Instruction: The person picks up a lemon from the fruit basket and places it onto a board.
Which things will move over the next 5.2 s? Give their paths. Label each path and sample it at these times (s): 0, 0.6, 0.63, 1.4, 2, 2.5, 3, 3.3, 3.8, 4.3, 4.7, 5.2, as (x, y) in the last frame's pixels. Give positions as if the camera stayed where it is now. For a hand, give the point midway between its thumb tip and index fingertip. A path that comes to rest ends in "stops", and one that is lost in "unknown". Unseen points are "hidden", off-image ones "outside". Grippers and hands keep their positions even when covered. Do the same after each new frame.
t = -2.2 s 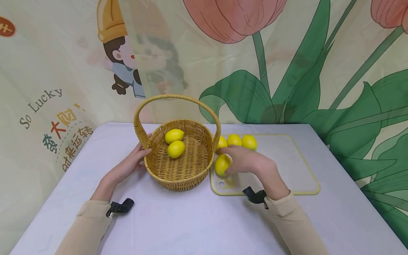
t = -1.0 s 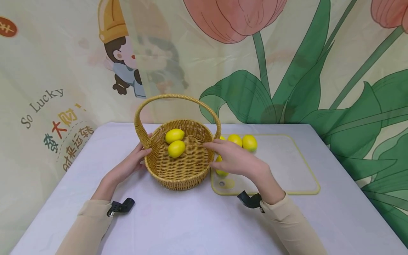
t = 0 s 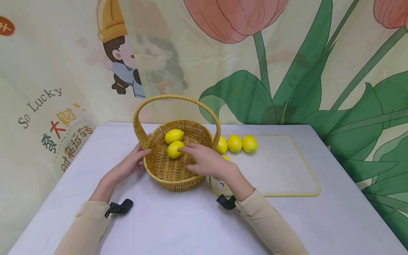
yellow lemon: (176, 149) (176, 150) (176, 150) (176, 156) (176, 160) (177, 163) (178, 165) (178, 164) (183, 161) (189, 160) (190, 158) (199, 163)
right hand: (181, 159) (176, 155) (176, 155) (173, 157) (170, 162) (170, 165) (175, 167) (175, 166) (178, 163) (184, 162) (186, 163) (194, 167)

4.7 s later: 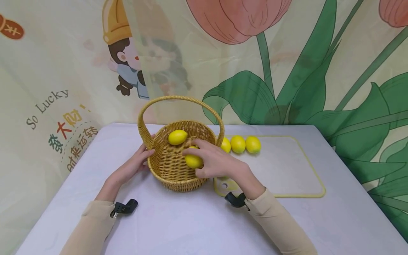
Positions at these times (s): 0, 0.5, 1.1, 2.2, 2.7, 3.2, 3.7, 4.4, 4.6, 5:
yellow lemon: (194, 159) (202, 163) (215, 165) (238, 161) (243, 165) (243, 165) (243, 164) stops
right hand: (190, 163) (198, 167) (211, 168) (234, 165) (244, 169) (243, 166) (243, 163) (243, 161) (243, 161) (243, 157)

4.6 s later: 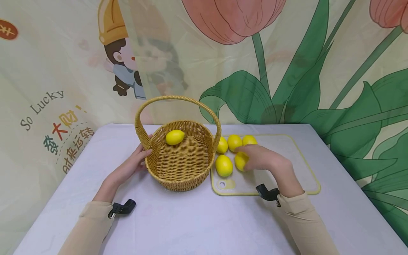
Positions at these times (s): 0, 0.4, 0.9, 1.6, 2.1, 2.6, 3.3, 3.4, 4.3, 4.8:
right hand: (240, 159) (240, 156) (233, 156) (213, 159) (192, 160) (183, 162) (176, 156) (175, 154) (170, 143) (170, 144)

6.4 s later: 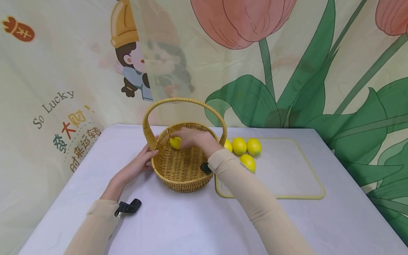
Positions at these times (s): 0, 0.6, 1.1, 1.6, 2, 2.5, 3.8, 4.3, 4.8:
yellow lemon: (176, 142) (175, 145) (172, 149) (172, 150) (171, 150) (173, 144) (187, 148) (196, 157) (210, 160)
right hand: (175, 142) (175, 144) (169, 150) (169, 150) (167, 152) (172, 147) (182, 151) (192, 160) (205, 164)

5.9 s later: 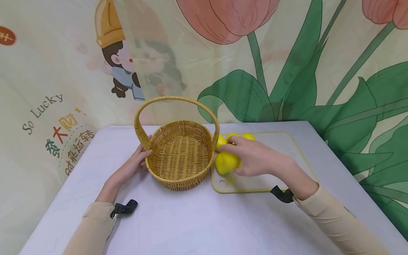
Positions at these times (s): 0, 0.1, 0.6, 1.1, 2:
yellow lemon: (229, 160) (233, 157) (245, 152) (256, 153) (258, 158)
right hand: (227, 161) (229, 159) (242, 154) (253, 154) (254, 159)

